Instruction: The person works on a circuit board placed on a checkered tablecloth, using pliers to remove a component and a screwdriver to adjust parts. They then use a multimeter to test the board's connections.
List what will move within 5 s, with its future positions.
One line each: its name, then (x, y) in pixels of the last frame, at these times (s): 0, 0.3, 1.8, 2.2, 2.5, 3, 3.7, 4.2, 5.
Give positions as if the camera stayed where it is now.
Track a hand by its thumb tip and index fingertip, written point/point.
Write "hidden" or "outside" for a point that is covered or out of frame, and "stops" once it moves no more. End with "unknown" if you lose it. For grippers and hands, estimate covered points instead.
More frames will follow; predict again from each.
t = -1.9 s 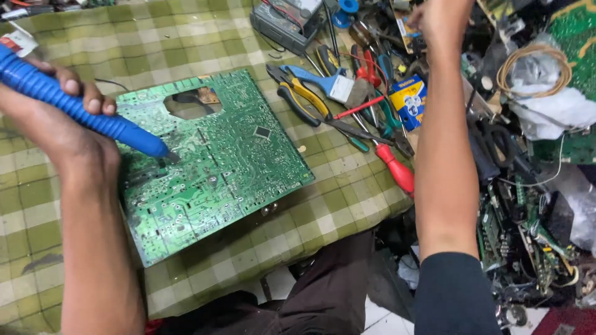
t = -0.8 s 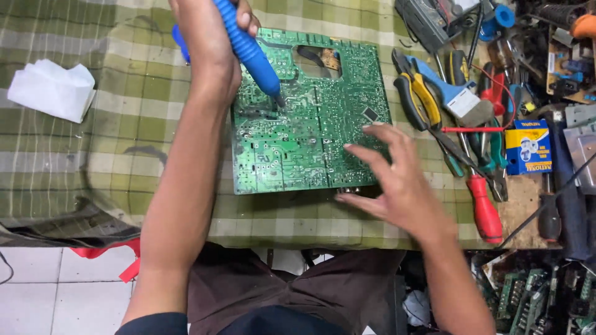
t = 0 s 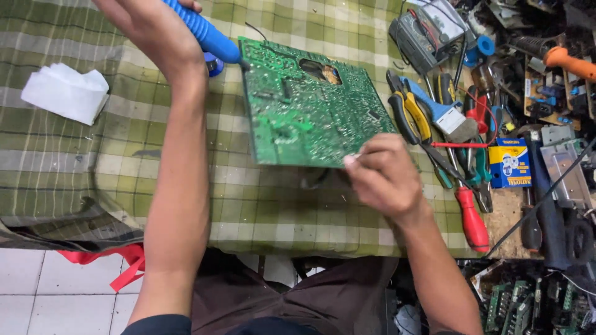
large circuit board: (317, 107) (381, 66) (313, 122) stops
blue desoldering pump: (191, 23) (128, 2) (287, 64) (290, 57) stops
yellow and black cutting pliers: (405, 105) hidden (409, 107) (450, 101) (470, 65) (367, 81) (352, 80) (348, 82) (348, 86)
left hand: outside outside (291, 71)/(268, 52) (317, 108)/(297, 56) (313, 124)/(307, 71) (314, 124)/(304, 68) (311, 127)/(303, 70) (311, 129)/(304, 70) (312, 133)/(292, 88)
right hand: (347, 160)/(355, 166) (429, 116)/(441, 129) (409, 135)/(436, 127) (451, 101)/(474, 95) (511, 40)/(533, 9) (376, 48)/(400, 41) (357, 60)/(372, 59) (352, 70)/(365, 68) (346, 91)/(351, 44)

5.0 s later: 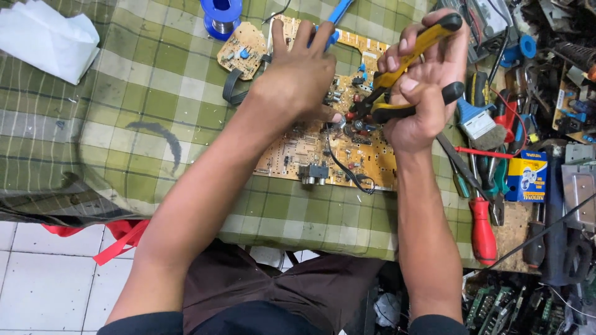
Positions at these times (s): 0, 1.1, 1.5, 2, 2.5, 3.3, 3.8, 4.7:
yellow and black cutting pliers: (405, 79) (456, 87) (447, 112) stops
left hand: (340, 124)/(322, 66) (343, 123)/(354, 120) (345, 124)/(337, 81) (344, 124)/(341, 77) (345, 122)/(327, 87) (343, 128)/(328, 94) (350, 133)/(336, 97) (343, 138)/(335, 94)
right hand: (406, 86)/(427, 26) (438, 82)/(449, 75) (369, 116)/(362, 97) (358, 121)/(353, 104) (354, 118)/(358, 109) (355, 119)/(357, 109) (388, 108)/(388, 91) (448, 6)/outside

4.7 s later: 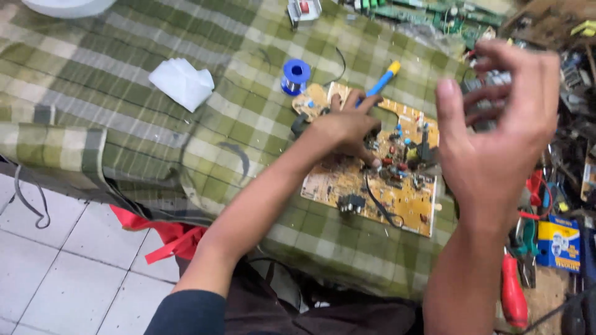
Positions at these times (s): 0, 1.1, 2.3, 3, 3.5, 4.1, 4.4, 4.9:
right hand: (449, 77)/(477, 49) (405, 161)/(401, 152) (389, 165)/(395, 155) (389, 163)/(395, 152) (439, 151)/(446, 144) (409, 163)/(411, 157) (401, 164)/(398, 156) (398, 162)/(404, 152)

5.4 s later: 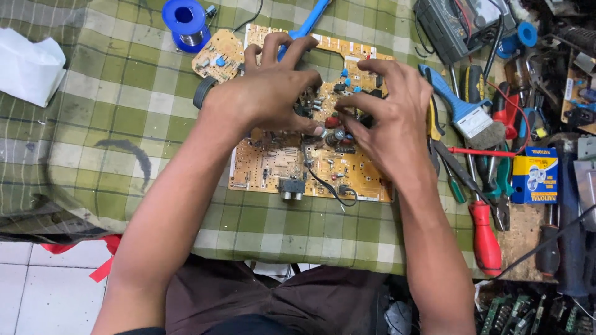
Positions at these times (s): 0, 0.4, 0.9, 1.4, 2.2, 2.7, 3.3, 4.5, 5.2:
left hand: (318, 136)/(306, 98) (318, 136)/(306, 98) (320, 139)/(310, 95) (332, 125)/(329, 87) (349, 135)/(330, 79) (321, 125)/(318, 129) (333, 120)/(329, 118) (339, 99)/(339, 97) (339, 98)/(338, 95)
right hand: (336, 117)/(340, 104) (335, 129)/(335, 114) (348, 123)/(351, 106) (377, 112)/(379, 95) (374, 114)/(376, 97) (383, 106)/(384, 91) (385, 105)/(386, 87) (454, 115)/(457, 94) (353, 306)/(359, 305)

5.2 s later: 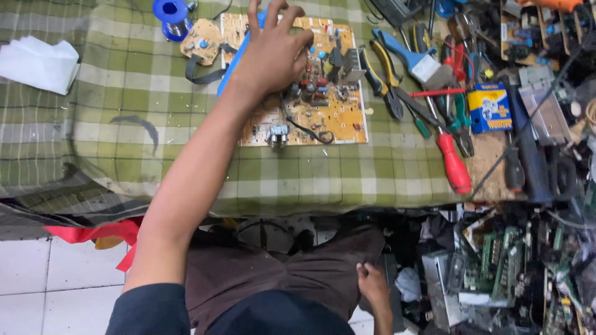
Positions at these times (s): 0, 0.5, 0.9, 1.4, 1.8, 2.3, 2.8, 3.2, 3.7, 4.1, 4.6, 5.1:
large circuit board: (293, 82) (293, 82) (293, 82) (293, 82) (293, 82) (293, 82) (298, 88) (297, 89) (301, 85) (300, 89) (292, 102) (284, 107)
left hand: (304, 53)/(303, 52) (305, 53)/(306, 50) (301, 51)/(305, 49) (299, 53)/(301, 53) (236, 124)/(233, 107) (240, 194)/(231, 161) (295, 134)/(284, 121) (293, 132)/(283, 118) (315, 115)/(301, 104) (303, 128)/(260, 99) (216, 85)/(203, 61) (274, 57)/(265, 31)
right hand: (359, 265)/(365, 266) (363, 300)/(366, 311) (437, 294)/(438, 292) (415, 236)/(415, 236) (373, 116)/(377, 106) (357, 79)/(357, 47) (362, 86)/(363, 57) (360, 84)/(361, 55) (354, 91)/(353, 53) (361, 92)/(356, 51) (318, 136)/(326, 85) (336, 82)/(338, 60)

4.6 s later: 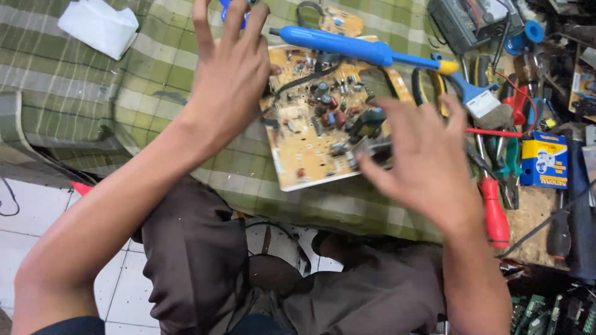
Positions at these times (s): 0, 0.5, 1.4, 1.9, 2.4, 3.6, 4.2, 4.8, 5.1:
left hand: (259, 77)/(251, 50) (325, 59)/(322, 32) (311, 73)/(317, 40) (326, 85)/(320, 46) (330, 99)/(326, 82) (329, 101)/(322, 86) (325, 102)/(321, 86) (318, 99)/(306, 85) (312, 92)/(301, 74)
right hand: (354, 152)/(376, 100) (386, 99)/(393, 75) (335, 90)/(322, 88) (365, 83)/(362, 67) (358, 108)/(362, 94) (358, 102)/(362, 87) (370, 94)/(372, 86) (367, 98)/(368, 78) (370, 102)/(375, 92)

